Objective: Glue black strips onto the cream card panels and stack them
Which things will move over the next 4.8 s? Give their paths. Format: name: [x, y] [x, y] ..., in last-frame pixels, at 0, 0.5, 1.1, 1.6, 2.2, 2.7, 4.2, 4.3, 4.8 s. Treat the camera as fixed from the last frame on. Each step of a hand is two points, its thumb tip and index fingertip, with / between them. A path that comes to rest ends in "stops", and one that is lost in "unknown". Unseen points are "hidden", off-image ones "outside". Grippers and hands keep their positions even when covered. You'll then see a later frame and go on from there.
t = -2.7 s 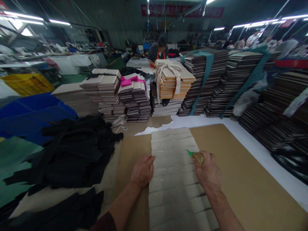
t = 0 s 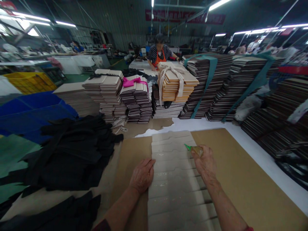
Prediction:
glue bottle with green nozzle: [196, 151] [182, 152] [177, 154] [170, 154] [165, 149] [161, 150] [189, 144] [185, 145] [200, 142]
right hand: [193, 150]/[197, 147] [182, 152]/[186, 148] [173, 153]/[177, 149] [167, 155]/[170, 150] [163, 149]/[167, 145] [162, 150]/[165, 145] [186, 144]/[191, 141] [185, 145]/[188, 141] [197, 142]/[202, 139]

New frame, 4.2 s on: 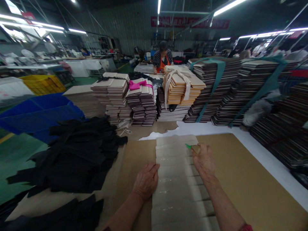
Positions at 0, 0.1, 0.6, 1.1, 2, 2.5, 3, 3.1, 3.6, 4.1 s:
glue bottle with green nozzle: [195, 149] [191, 150] [207, 147] [207, 148] [200, 144] [197, 141] [194, 142] [193, 141] [181, 143] [174, 142]
right hand: [193, 149]/[197, 146] [191, 149]/[195, 146] [204, 147]/[209, 144] [204, 147]/[208, 144] unknown

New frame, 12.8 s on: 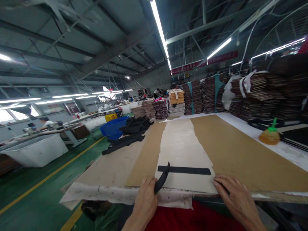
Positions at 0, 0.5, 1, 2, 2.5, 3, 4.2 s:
bunch of black strips: [156, 186] [154, 198] [154, 185] [164, 199] [155, 188] [149, 179] [150, 182]
single black strip: hidden hidden hidden [171, 188] [235, 175] [209, 151] [177, 164]
left hand: [152, 196]/[157, 181] [150, 205]/[156, 190] [157, 186]/[165, 199] [164, 203]/[175, 220] unknown
right hand: [216, 185]/[214, 181] [217, 192]/[215, 185] [187, 181]/[184, 186] [170, 186]/[169, 187] [230, 156]/[231, 158] [194, 143]/[199, 144] [165, 162]/[166, 164]

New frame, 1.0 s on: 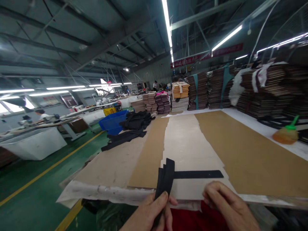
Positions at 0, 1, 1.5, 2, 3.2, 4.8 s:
bunch of black strips: [163, 189] [174, 205] [163, 190] [154, 180] [155, 182] hidden
single black strip: hidden [182, 193] [267, 184] [227, 152] [184, 163] [188, 166]
left hand: [167, 192]/[176, 205] [176, 212]/[187, 229] unknown
right hand: [203, 188]/[198, 191] [185, 195]/[181, 194] [264, 162]/[261, 163] [208, 142]/[212, 143] [171, 160]/[172, 163] [211, 156]/[216, 157]

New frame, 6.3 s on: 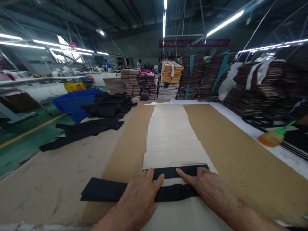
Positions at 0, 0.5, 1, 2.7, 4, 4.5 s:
bunch of black strips: [132, 192] [120, 201] [123, 198] [123, 199] hidden hidden
single black strip: [174, 171] [176, 172] [178, 172] [302, 178] outside outside
cream card panel: [180, 198] [180, 198] [183, 195] outside outside outside
left hand: [151, 197]/[164, 174] [134, 202]/[149, 179] [130, 201]/[147, 182] [131, 200]/[147, 182] unknown
right hand: [204, 181]/[178, 170] [230, 188]/[210, 173] [230, 195]/[224, 177] [255, 179]/[248, 172] [190, 230]/[179, 197] [186, 230]/outside

